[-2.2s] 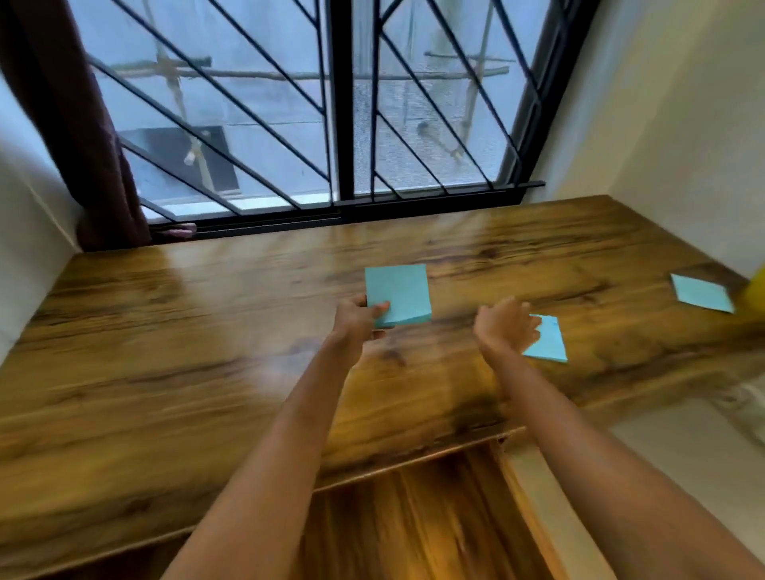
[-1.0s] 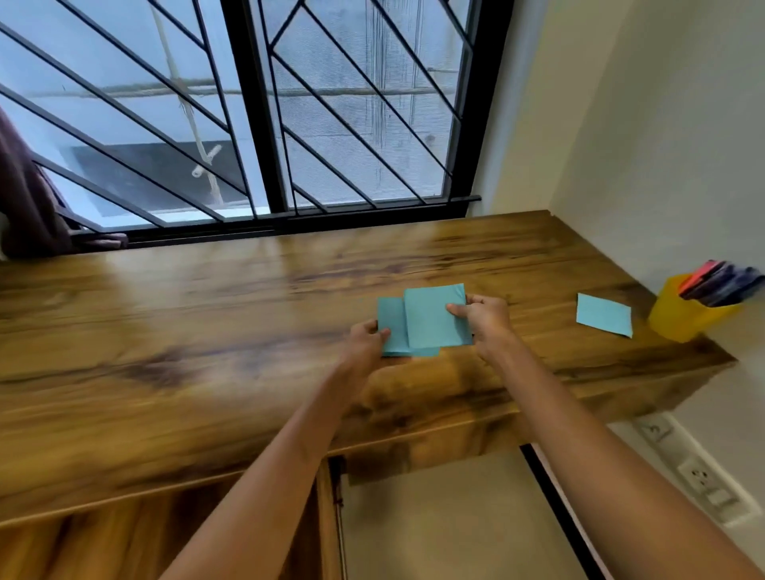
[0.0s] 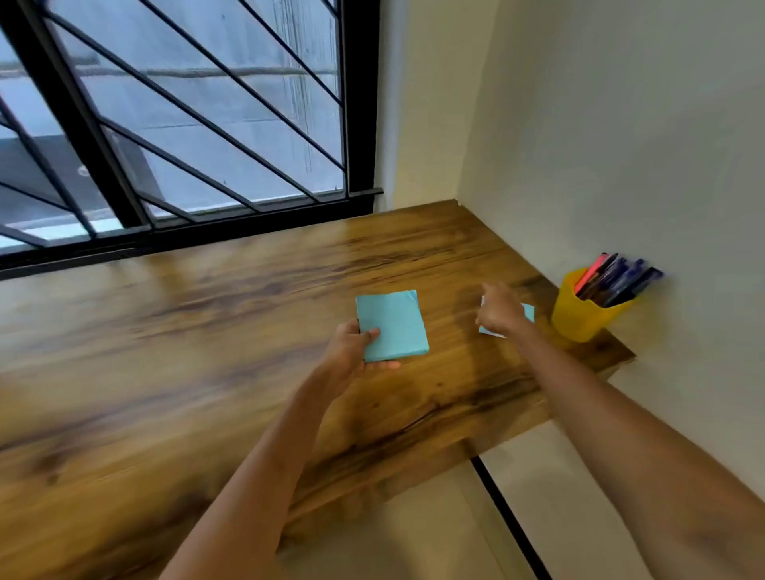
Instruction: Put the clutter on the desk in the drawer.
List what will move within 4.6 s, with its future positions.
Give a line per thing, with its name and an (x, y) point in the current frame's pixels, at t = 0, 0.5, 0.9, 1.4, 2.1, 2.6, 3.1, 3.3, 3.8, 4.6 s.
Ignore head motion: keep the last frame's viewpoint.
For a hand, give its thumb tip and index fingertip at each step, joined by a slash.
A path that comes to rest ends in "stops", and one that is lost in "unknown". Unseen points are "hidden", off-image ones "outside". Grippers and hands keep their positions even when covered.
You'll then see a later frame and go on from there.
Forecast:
blue sticky note stack: (392, 325) (418, 308) (389, 306) (319, 359) outside outside outside outside outside outside
blue sticky note: (509, 319) (507, 323) (446, 270) (347, 340) hidden hidden hidden hidden hidden hidden
left hand: (381, 333)/(383, 325) (408, 312)/(407, 304) (379, 314)/(375, 303) (311, 350)/(329, 340) outside outside outside outside outside unknown
right hand: (478, 316)/(484, 288) (485, 324)/(497, 298) (463, 274)/(470, 266) (369, 349)/(386, 337) (24, 571)/(98, 531) outside outside outside outside outside

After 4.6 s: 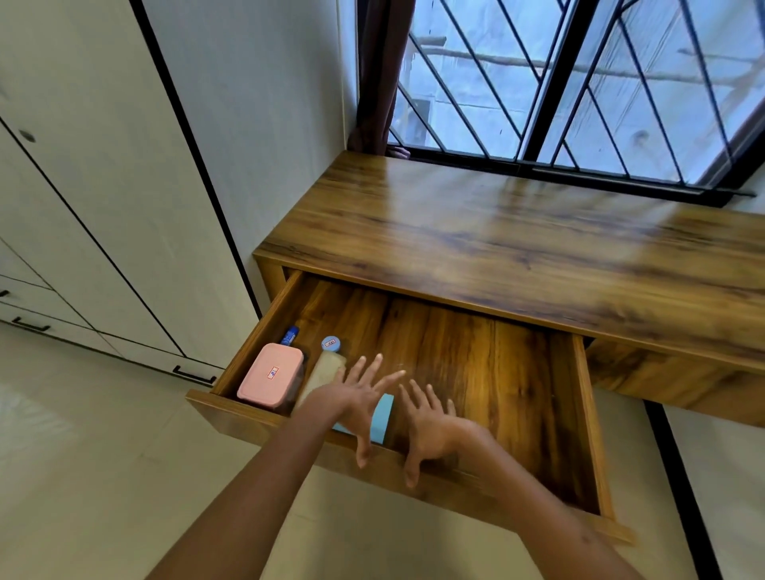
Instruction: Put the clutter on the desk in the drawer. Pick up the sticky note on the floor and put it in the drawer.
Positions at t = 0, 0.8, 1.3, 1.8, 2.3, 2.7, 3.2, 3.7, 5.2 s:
wooden desk drawer: (418, 401) (423, 354) (427, 338) (424, 334) (420, 329) (420, 329) (420, 329) (420, 329) hidden
left hand: (366, 455)/(400, 366) (392, 336)/(409, 278) (395, 301)/(403, 295) (409, 281)/(407, 291) (442, 294)/(415, 284) (509, 306)/(504, 271) (696, 406)/(709, 362) outside outside
right hand: (403, 478)/(401, 384) (436, 343)/(452, 285) (457, 328)/(461, 298) (460, 310)/(461, 296) (453, 300)/(465, 289) (530, 317)/(563, 293) (717, 432)/outside outside outside

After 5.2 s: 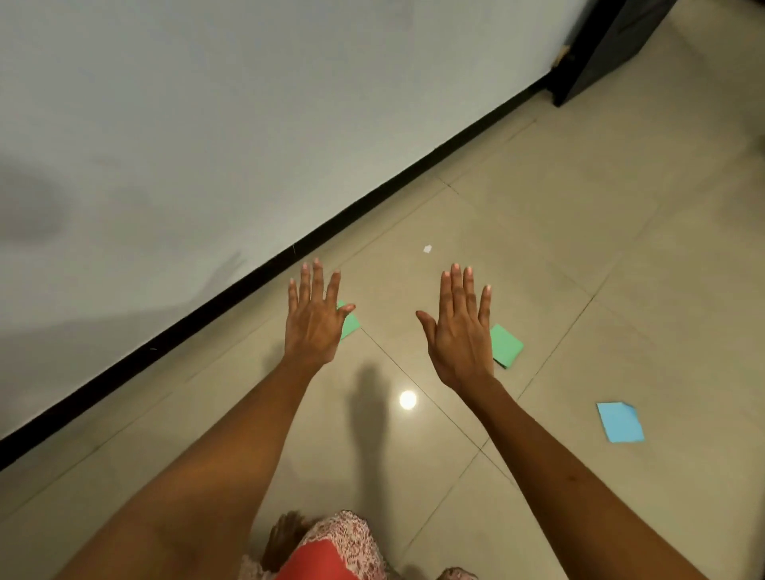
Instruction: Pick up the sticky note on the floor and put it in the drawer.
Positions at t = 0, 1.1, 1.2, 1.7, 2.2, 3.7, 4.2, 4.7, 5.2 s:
green sticky note pad: (348, 323) (346, 330) (353, 330) (438, 337) (424, 352) (499, 386) (536, 408) (535, 404) (526, 405)
green sticky note pad: (506, 346) (506, 346) (506, 346) (506, 346) (501, 350) (503, 384) hidden hidden hidden
left hand: (350, 306)/(335, 267) (349, 335)/(330, 314) (359, 325)/(344, 312) (432, 329)/(436, 323) (417, 342)/(424, 339) (495, 374)/(501, 367) (530, 394)/(538, 392) (530, 392)/(538, 388) (521, 392)/(528, 389)
right hand: (420, 308)/(449, 273) (422, 352)/(434, 326) (421, 353)/(432, 327) (492, 346)/(515, 328) (492, 349)/(517, 337) (520, 384)/(523, 384) (607, 416)/(638, 426) (599, 413)/(635, 429) (605, 426)/(624, 437)

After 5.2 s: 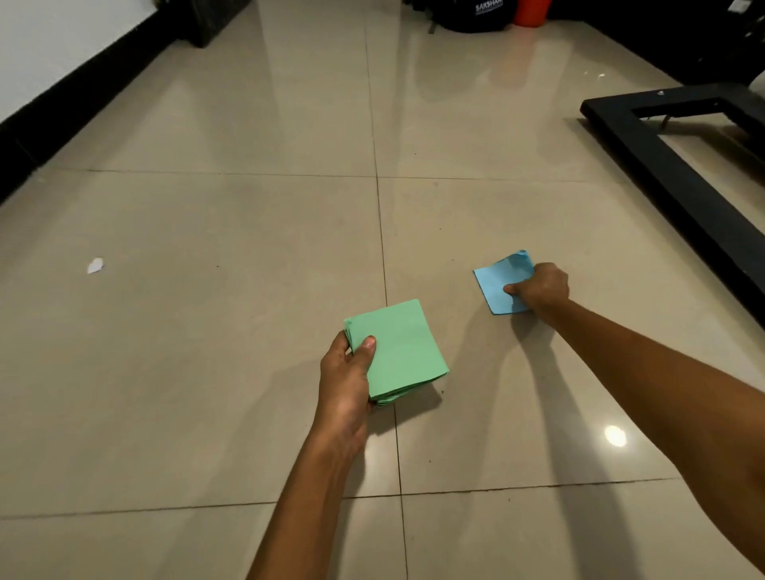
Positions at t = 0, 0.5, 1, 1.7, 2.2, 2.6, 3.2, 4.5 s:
green sticky note pad: (397, 350) (313, 371) (309, 404) (317, 321) outside hidden hidden hidden
blue sticky note with folded corner: (506, 283) (356, 323) (304, 353) (309, 257) hidden hidden hidden hidden
left hand: (371, 339)/(377, 325) (284, 341)/(299, 327) (256, 342)/(271, 325) (292, 258)/(276, 244) unknown
right hand: (503, 289)/(529, 282) (366, 326)/(365, 309) (302, 362)/(339, 294) (318, 234)/(333, 235) unknown

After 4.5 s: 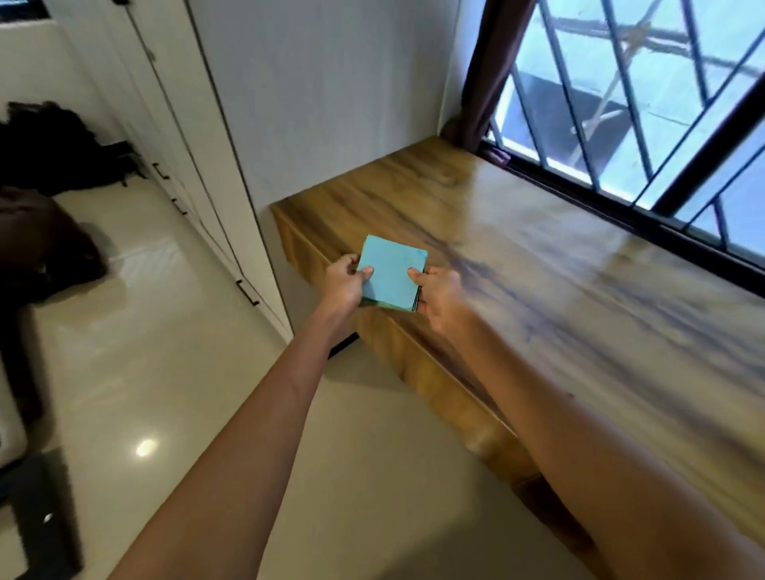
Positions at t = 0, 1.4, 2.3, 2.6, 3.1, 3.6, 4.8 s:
wooden desk drawer: (400, 359) (400, 359) (400, 349) (387, 363) (358, 356) (346, 369) (329, 399)
blue sticky note with folded corner: (391, 271) (434, 283) stops
left hand: (369, 267)/(360, 257) (388, 250)/(378, 250) (379, 306)/(380, 291) (379, 310)/(380, 289) (307, 326)/(320, 321) (287, 348)/(298, 340) (244, 399)/(253, 388)
right hand: (407, 275)/(408, 276) (450, 279)/(433, 292) (440, 387)/(436, 383) (417, 412)/(417, 408) (358, 393)/(412, 409) (325, 404)/(342, 393) (256, 420)/(272, 427)

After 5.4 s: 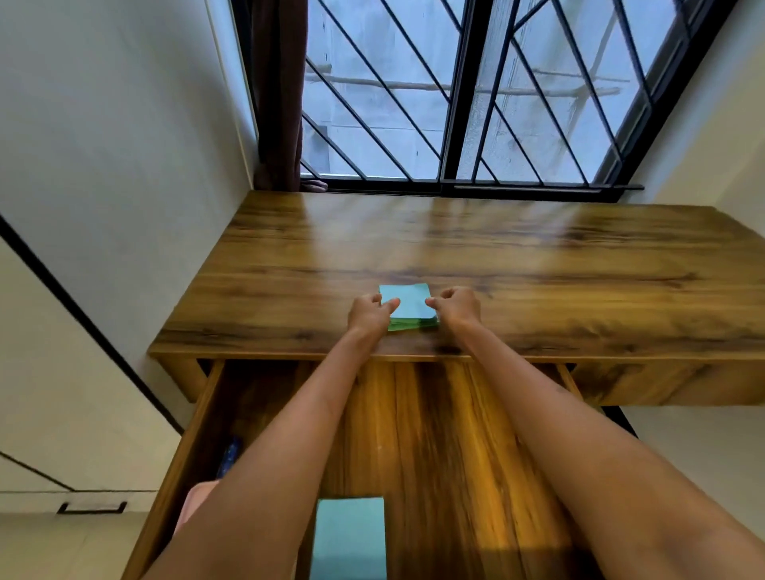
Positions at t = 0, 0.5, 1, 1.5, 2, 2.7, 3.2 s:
wooden desk drawer: (400, 472) (400, 472) (400, 472) (400, 472) (400, 472) (404, 476) (392, 413)
green sticky note pad: (410, 324) (409, 327) (404, 351) hidden hidden hidden hidden
blue sticky note with folded corner: (406, 301) (407, 303) (407, 320) (355, 497) (351, 536) (373, 526) (373, 526)
left hand: (395, 297)/(381, 297) (393, 302)/(385, 304) (386, 325)/(378, 322) (328, 523)/(323, 506) (326, 541)/(314, 512) outside/(394, 455) (363, 418)/(371, 342)
right hand: (425, 300)/(433, 305) (414, 296)/(433, 300) (407, 322)/(417, 321) (386, 500)/(384, 497) (377, 531)/(393, 523) (434, 574)/(410, 463) (421, 428)/(424, 342)

